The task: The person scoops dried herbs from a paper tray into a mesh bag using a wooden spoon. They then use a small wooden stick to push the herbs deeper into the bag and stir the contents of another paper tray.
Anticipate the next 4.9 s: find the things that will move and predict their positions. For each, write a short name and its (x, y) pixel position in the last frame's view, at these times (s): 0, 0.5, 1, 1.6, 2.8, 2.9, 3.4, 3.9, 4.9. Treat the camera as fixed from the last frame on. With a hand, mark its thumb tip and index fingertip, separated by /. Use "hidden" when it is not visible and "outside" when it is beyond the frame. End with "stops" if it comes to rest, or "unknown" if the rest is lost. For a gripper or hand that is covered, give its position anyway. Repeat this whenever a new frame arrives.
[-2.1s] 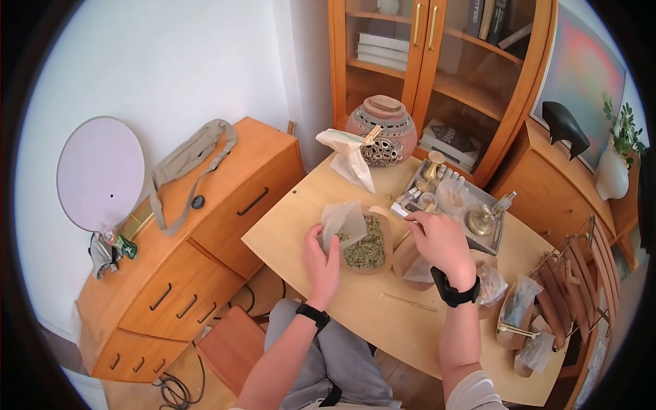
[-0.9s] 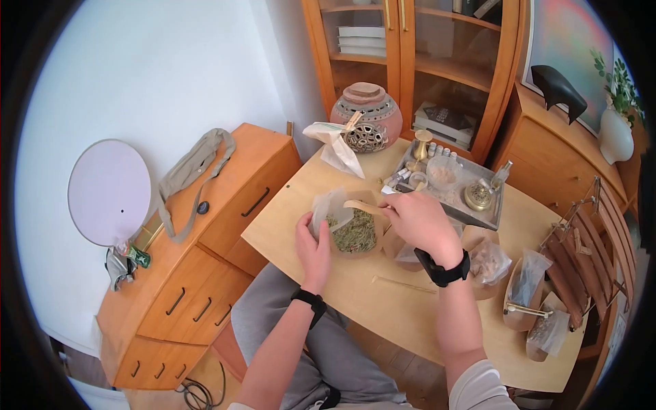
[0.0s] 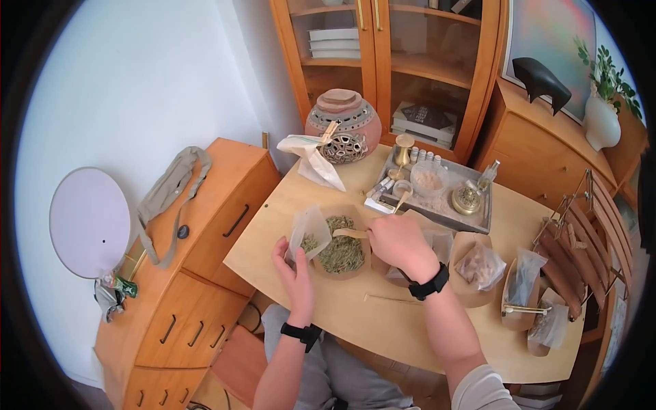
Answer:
wooden tongs: (353, 234) (338, 248) (349, 236) (343, 244) (354, 236) (347, 244) (345, 249) (344, 249) (352, 249)
right hand: (372, 231)/(375, 234) (355, 248)/(352, 243) (372, 235)/(372, 236) (360, 243)/(367, 245) (377, 236)/(378, 233) (369, 245)/(369, 240) (364, 249)/(363, 242) (364, 245)/(368, 245) (374, 248)/(382, 251)

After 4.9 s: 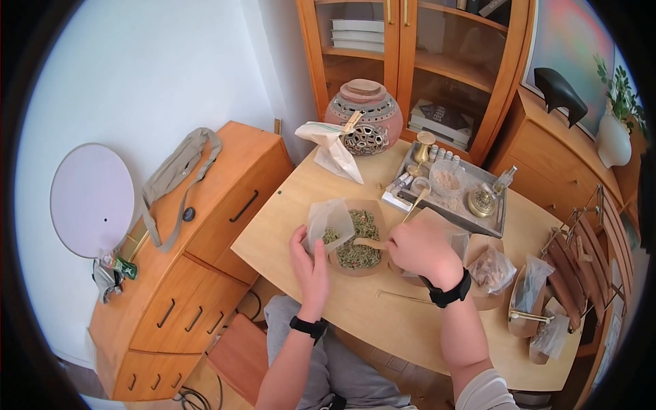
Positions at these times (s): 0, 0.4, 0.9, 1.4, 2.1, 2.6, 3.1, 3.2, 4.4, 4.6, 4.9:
wooden tongs: (371, 243) (370, 237) (367, 212) (383, 255) (390, 280) (462, 316) (474, 344) (474, 344) hidden hidden hidden
thin brass spoon stick: (404, 296) (404, 296) (404, 296) (404, 296) (404, 296) (404, 296) (404, 296) (398, 295) (333, 221) (368, 233) (359, 226)
right hand: (392, 243)/(399, 247) (391, 238)/(395, 238) (393, 222)/(392, 218) (404, 269)/(406, 254) (408, 302)/(410, 288) (469, 337)/(472, 327) (429, 312)/(431, 301) (426, 307)/(428, 299) (355, 209)/(353, 212) (381, 217)/(381, 220) (370, 218)/(372, 222)

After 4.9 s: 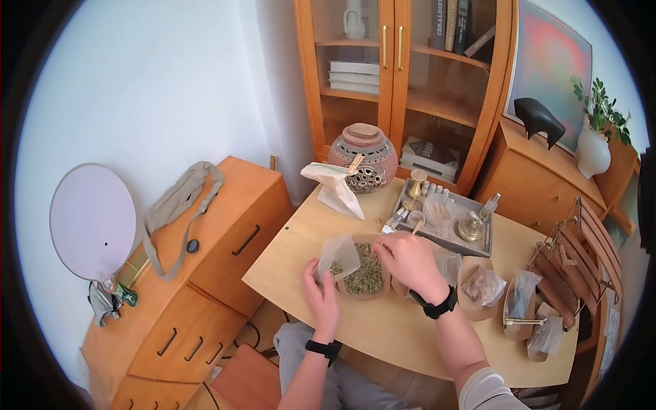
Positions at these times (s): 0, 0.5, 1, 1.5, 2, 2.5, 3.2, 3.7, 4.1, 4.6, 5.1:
right hand: (378, 247)/(380, 251) (366, 259)/(366, 260) (374, 247)/(373, 246) (381, 249)/(379, 249) (372, 260)/(371, 259) (378, 252)/(376, 253) (376, 252)/(375, 251) (372, 252)/(371, 251) (370, 250)/(372, 253) (368, 255)/(370, 259) (367, 259)/(370, 263)

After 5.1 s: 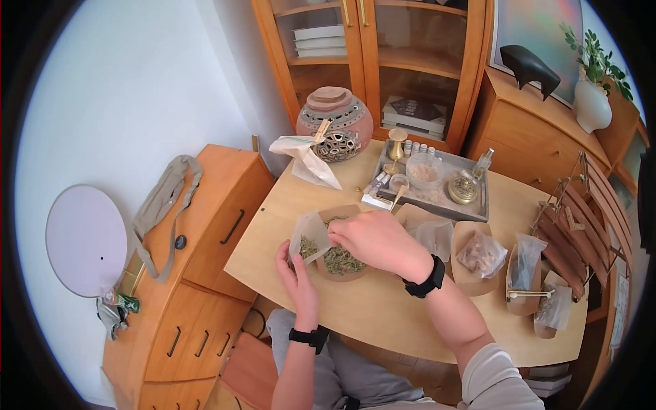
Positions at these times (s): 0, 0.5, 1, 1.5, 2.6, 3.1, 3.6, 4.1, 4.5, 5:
right hand: (337, 237)/(342, 241) (335, 235)/(343, 238) (333, 237)/(342, 240) (329, 242)/(338, 245) (338, 232)/(346, 234) (342, 225)/(347, 225) (347, 217)/(351, 219) (339, 225)/(344, 224) (338, 225)/(345, 224) (332, 234)/(337, 234)

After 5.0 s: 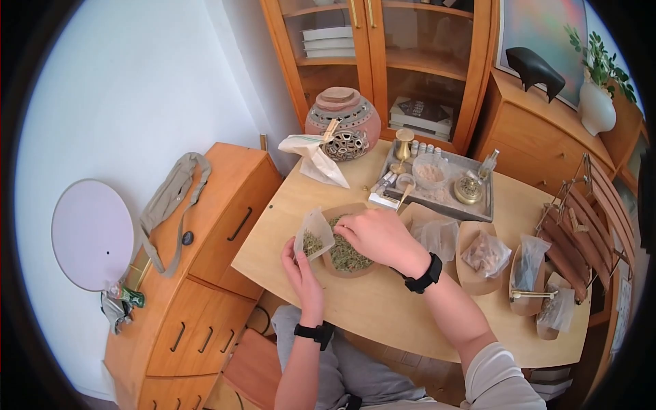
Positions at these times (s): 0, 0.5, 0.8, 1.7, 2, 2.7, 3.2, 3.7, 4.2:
translucent mesh bag: (312, 234) (309, 233) (316, 241) (326, 241) stops
right hand: (340, 230)/(344, 231) (340, 223)/(338, 221) (335, 237)/(333, 233) (352, 219)/(352, 218) (353, 217)/(353, 215) (351, 220)/(351, 220) (351, 220)/(351, 219) (350, 222)/(348, 220) (353, 218)/(353, 216)

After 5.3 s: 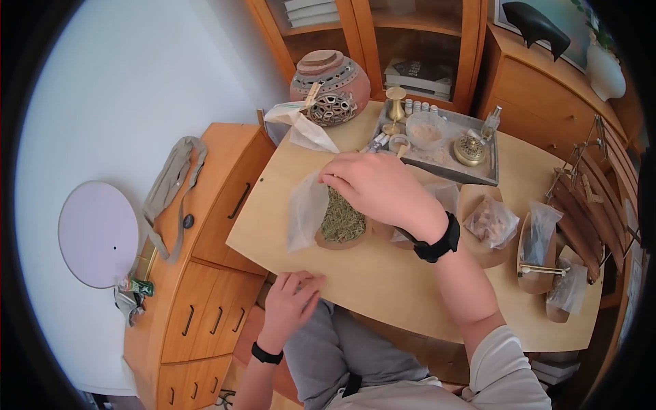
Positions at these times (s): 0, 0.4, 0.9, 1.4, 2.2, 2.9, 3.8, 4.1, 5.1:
translucent mesh bag: (306, 211) (306, 211) (305, 210) (304, 205) (297, 208) (293, 207) (293, 207) (293, 207) (306, 210)
left hand: (315, 293)/(321, 277) (319, 306)/(324, 295) (314, 283)/(312, 274) (306, 231)/(280, 207) (294, 236)/(267, 220) (320, 287)/(311, 264) (323, 306)/(326, 299) (325, 232)/(320, 222) (305, 238)/(281, 215)
right hand: (331, 181)/(332, 179) (329, 182)/(335, 184) (328, 182)/(333, 184) (333, 181)/(344, 187) (325, 201)/(332, 210) (325, 204)/(336, 211) (328, 201)/(338, 207) (336, 187)/(346, 195) (332, 191)/(348, 197)

